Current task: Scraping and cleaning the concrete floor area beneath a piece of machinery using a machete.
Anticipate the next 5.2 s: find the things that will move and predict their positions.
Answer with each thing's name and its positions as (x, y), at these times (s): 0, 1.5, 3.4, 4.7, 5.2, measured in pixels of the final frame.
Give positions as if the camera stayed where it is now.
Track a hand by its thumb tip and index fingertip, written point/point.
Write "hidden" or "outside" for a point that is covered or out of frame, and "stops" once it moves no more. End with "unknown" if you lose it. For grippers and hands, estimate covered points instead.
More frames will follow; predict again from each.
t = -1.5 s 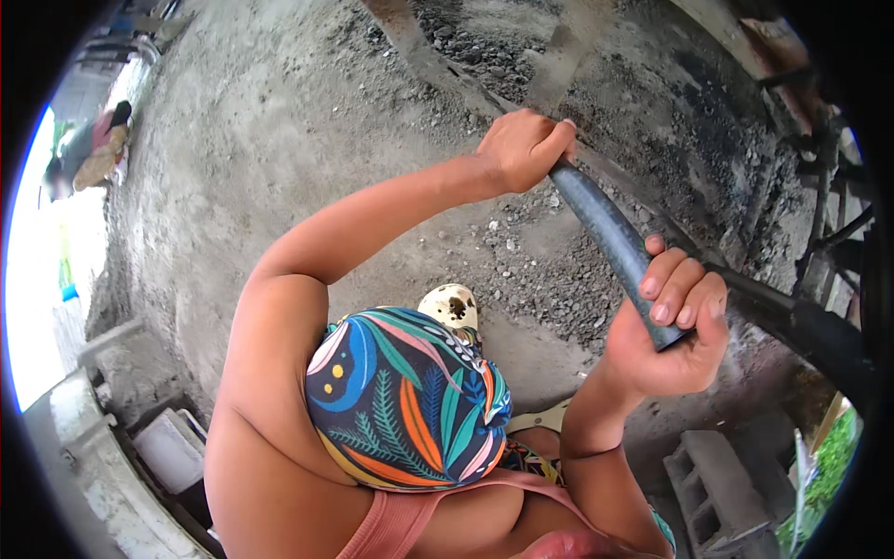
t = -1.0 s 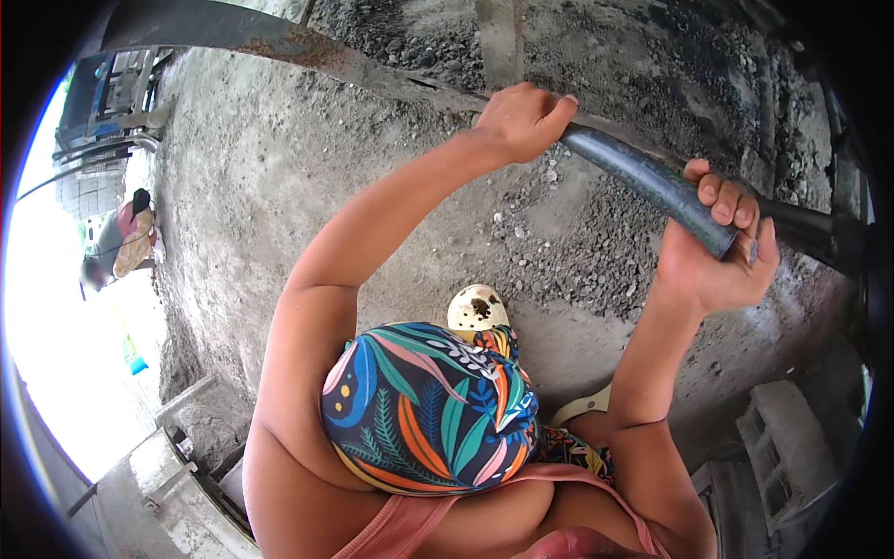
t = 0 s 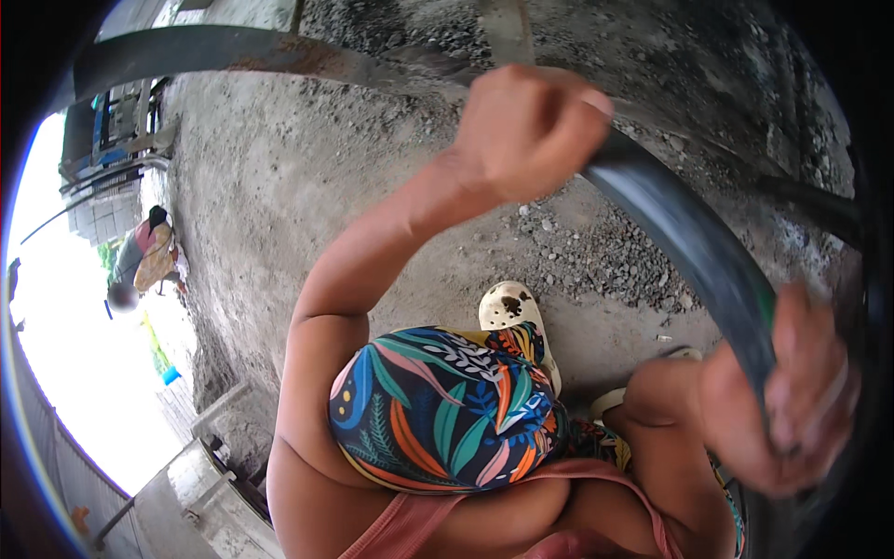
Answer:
machete with dark handle: (622, 168) (519, 201) (447, 122) (561, 184) (573, 166)
left hand: (585, 114)/(586, 120) (533, 156)/(537, 161) (564, 221)/(525, 190) (318, 85)/(388, 52) (287, 74)/(388, 10)
right hand: (822, 415)/(788, 420) (537, 412)/(542, 410) (644, 371)/(666, 339) (558, 292)/(571, 295) (566, 272)/(576, 280)

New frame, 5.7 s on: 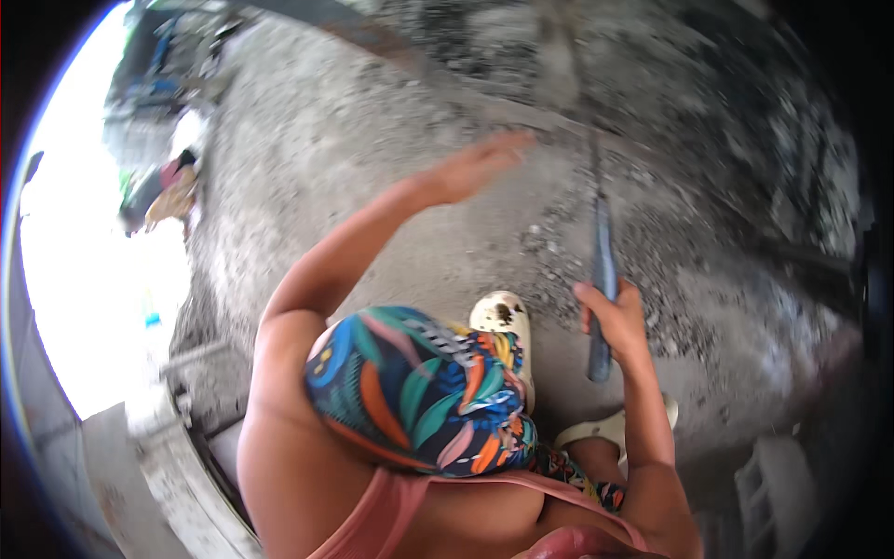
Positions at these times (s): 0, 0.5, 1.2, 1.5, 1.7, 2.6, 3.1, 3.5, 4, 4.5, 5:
machete with dark handle: (601, 196) (621, 196) (621, 193) (627, 220) (614, 206) (609, 254) (611, 254) (613, 244) (607, 231) (606, 232) (602, 248)
left hand: (518, 160)/(529, 139) (451, 327)/(439, 352) (441, 370)/(433, 394) (445, 387)/(433, 416) (447, 353)/(429, 390) (507, 381)/(510, 390) (489, 185)/(559, 245) (467, 169)/(548, 205) (507, 369)/(522, 399) (443, 409)/(490, 381) (373, 132)/(541, 202)
right hand: (578, 286)/(587, 290) (599, 277)/(607, 280) (601, 274)/(608, 280) (600, 280)/(607, 291) (590, 273)/(596, 282) (581, 281)/(588, 290) (583, 279)/(594, 292) (584, 279)/(594, 293) (623, 255)/(583, 283) (617, 261)/(587, 288) (586, 272)/(577, 283)

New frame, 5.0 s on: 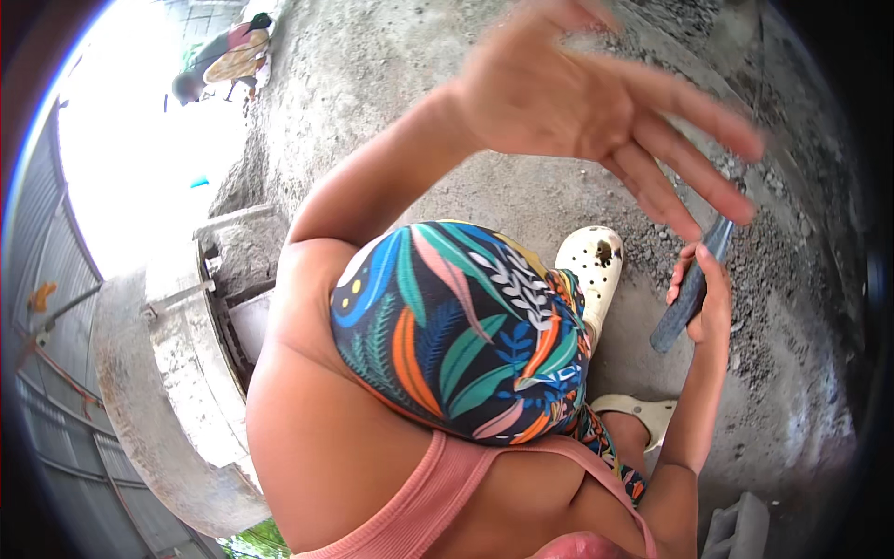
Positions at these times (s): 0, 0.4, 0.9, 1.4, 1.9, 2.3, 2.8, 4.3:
machete with dark handle: (724, 228) (744, 190) (766, 356) (733, 409) (743, 423) (719, 403) (726, 390) (711, 366)
left hand: outside/(740, 158) (654, 207)/(652, 232) (640, 215)/(621, 200) (628, 232)/(628, 215) (583, 190)/(601, 180) (592, 189)/(612, 177) (581, 187)/(601, 176) (580, 187)/(596, 178)
right hand: (701, 244)/(685, 250) (710, 243)/(705, 236) (735, 427)/(739, 414) (726, 451)/(736, 449) (722, 445)/(716, 459) (693, 426)/(690, 438) (699, 414)/(694, 428) (687, 402)/(686, 415)

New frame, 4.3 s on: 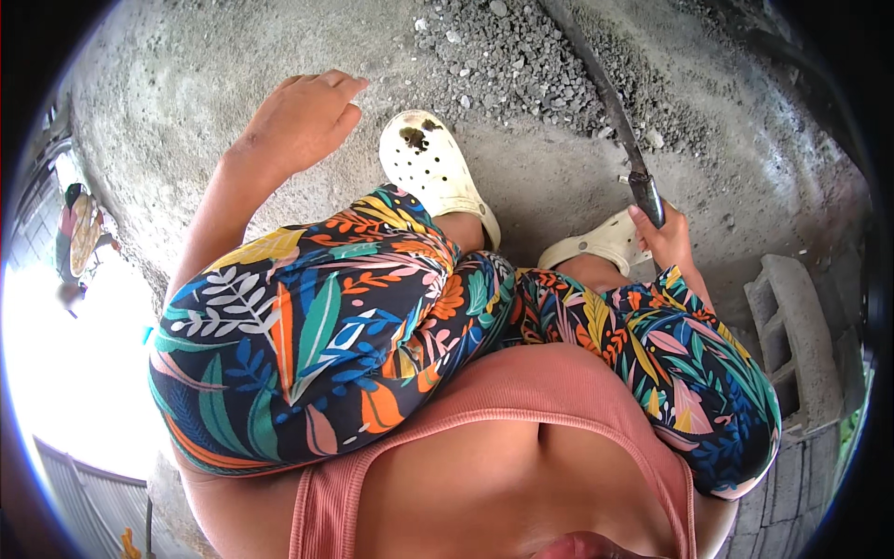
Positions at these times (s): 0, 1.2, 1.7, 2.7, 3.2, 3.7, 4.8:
left hand: (342, 105)/(357, 81) (471, 85)/(488, 59) (393, 182)/(431, 153) (369, 46)/(378, 2) (443, 131)/(471, 98) (421, 98)/(437, 80) (409, 152)/(424, 142)

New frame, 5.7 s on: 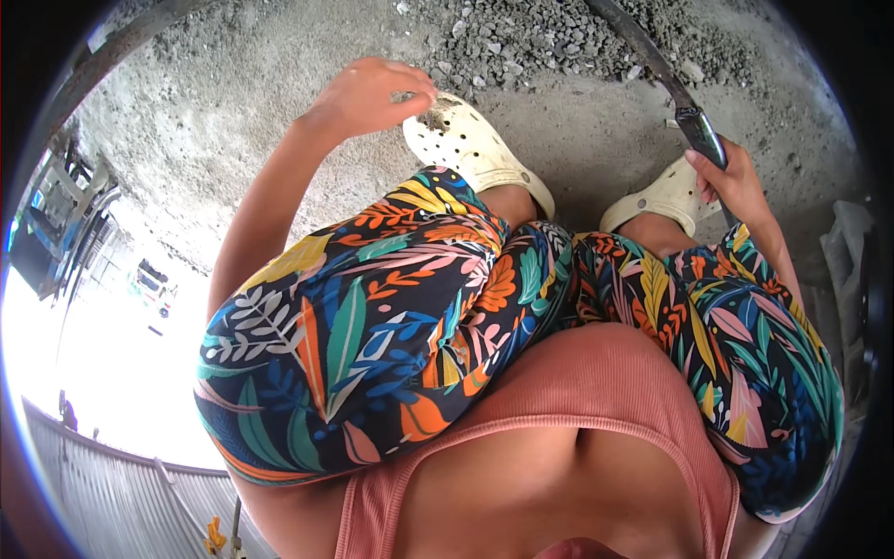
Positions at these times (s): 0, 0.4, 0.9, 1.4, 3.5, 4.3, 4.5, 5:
left hand: (428, 106)/(432, 96) (467, 134)/(471, 114) (448, 133)/(460, 102) (390, 109)/(409, 83) (446, 178)/(443, 131) (434, 178)/(443, 143) (433, 171)/(436, 134) (447, 169)/(452, 128)

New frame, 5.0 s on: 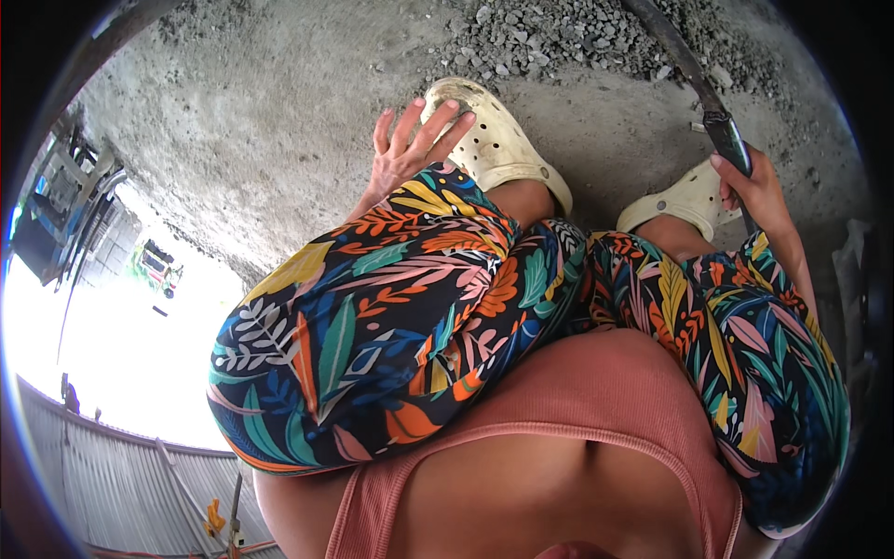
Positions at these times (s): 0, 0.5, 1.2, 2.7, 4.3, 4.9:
left hand: (463, 158)/(469, 117) (461, 155)/(457, 110) (460, 168)/(463, 124) (486, 164)/(490, 120) (472, 129)/(482, 94) (504, 137)/(500, 106)

